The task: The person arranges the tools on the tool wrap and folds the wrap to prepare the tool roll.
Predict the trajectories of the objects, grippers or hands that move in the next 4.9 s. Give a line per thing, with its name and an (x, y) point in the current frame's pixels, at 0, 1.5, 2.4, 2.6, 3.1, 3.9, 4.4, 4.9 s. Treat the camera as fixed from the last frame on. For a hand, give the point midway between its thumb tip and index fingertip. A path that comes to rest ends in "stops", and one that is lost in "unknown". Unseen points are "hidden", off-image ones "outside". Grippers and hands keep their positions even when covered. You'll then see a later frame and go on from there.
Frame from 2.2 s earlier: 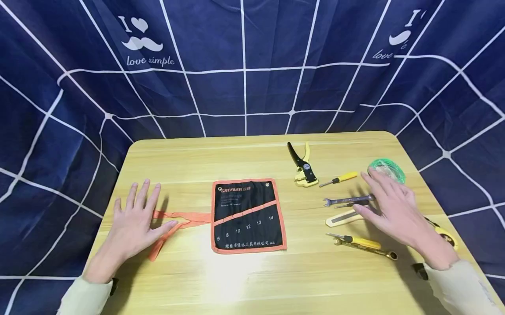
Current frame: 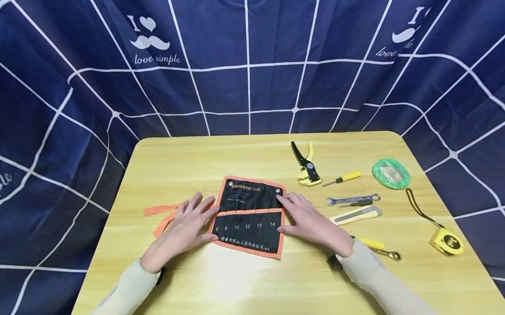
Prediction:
black tool wrap with orange trim: (249, 216) (250, 215) (249, 208) stops
left hand: (224, 224) (226, 210) (231, 217) stops
right hand: (285, 213) (286, 206) (287, 216) (287, 217) (285, 216) (307, 204) (342, 206) (366, 211)

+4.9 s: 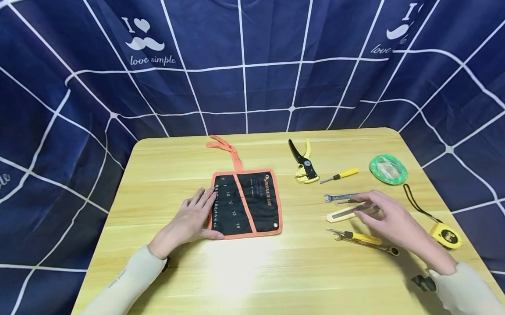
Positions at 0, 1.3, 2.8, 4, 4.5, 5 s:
cream and gray utility knife: (351, 212) (350, 210) (342, 212) (303, 222) (293, 225) (284, 226)
right hand: (363, 207) (375, 215) (366, 221) (326, 226) (314, 227) (302, 229)

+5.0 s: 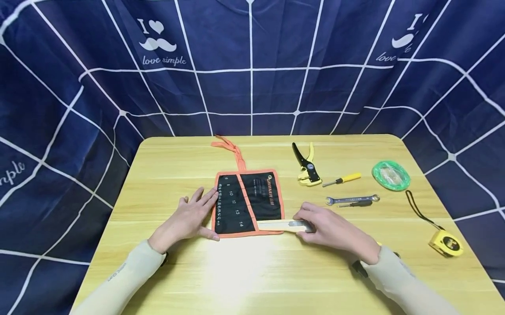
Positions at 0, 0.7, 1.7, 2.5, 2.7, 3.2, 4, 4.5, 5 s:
cream and gray utility knife: (286, 226) (270, 225) (263, 224) stops
right hand: (303, 230) (289, 228) (274, 226) (284, 228) (290, 225) (320, 213) (363, 201) (378, 197) (380, 196)

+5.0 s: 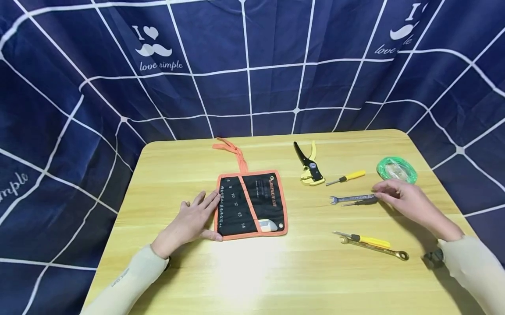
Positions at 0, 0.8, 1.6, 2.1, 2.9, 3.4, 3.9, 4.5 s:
silver wrench: (357, 199) (354, 198) (354, 194) (344, 193) (320, 188) (297, 203) (285, 208) (276, 211)
right hand: (385, 194) (385, 201) (388, 199) (378, 197) (352, 195) (331, 203) (316, 206) (305, 209)

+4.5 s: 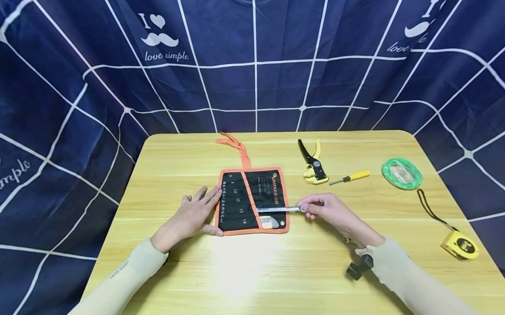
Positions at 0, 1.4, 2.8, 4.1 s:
silver wrench: (279, 209) (263, 208) stops
right hand: (308, 209) (280, 208) (287, 201) (371, 222)

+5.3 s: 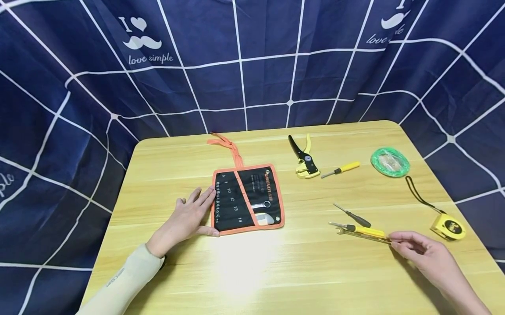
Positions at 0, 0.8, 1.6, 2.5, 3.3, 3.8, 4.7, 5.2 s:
gold wrench: (368, 237) (370, 238) (367, 240) (346, 223) (305, 192) (284, 191) (270, 191) (264, 191)
right hand: (400, 243) (407, 243) (402, 252) (385, 234) (337, 198) (318, 194) (301, 192) (297, 192)

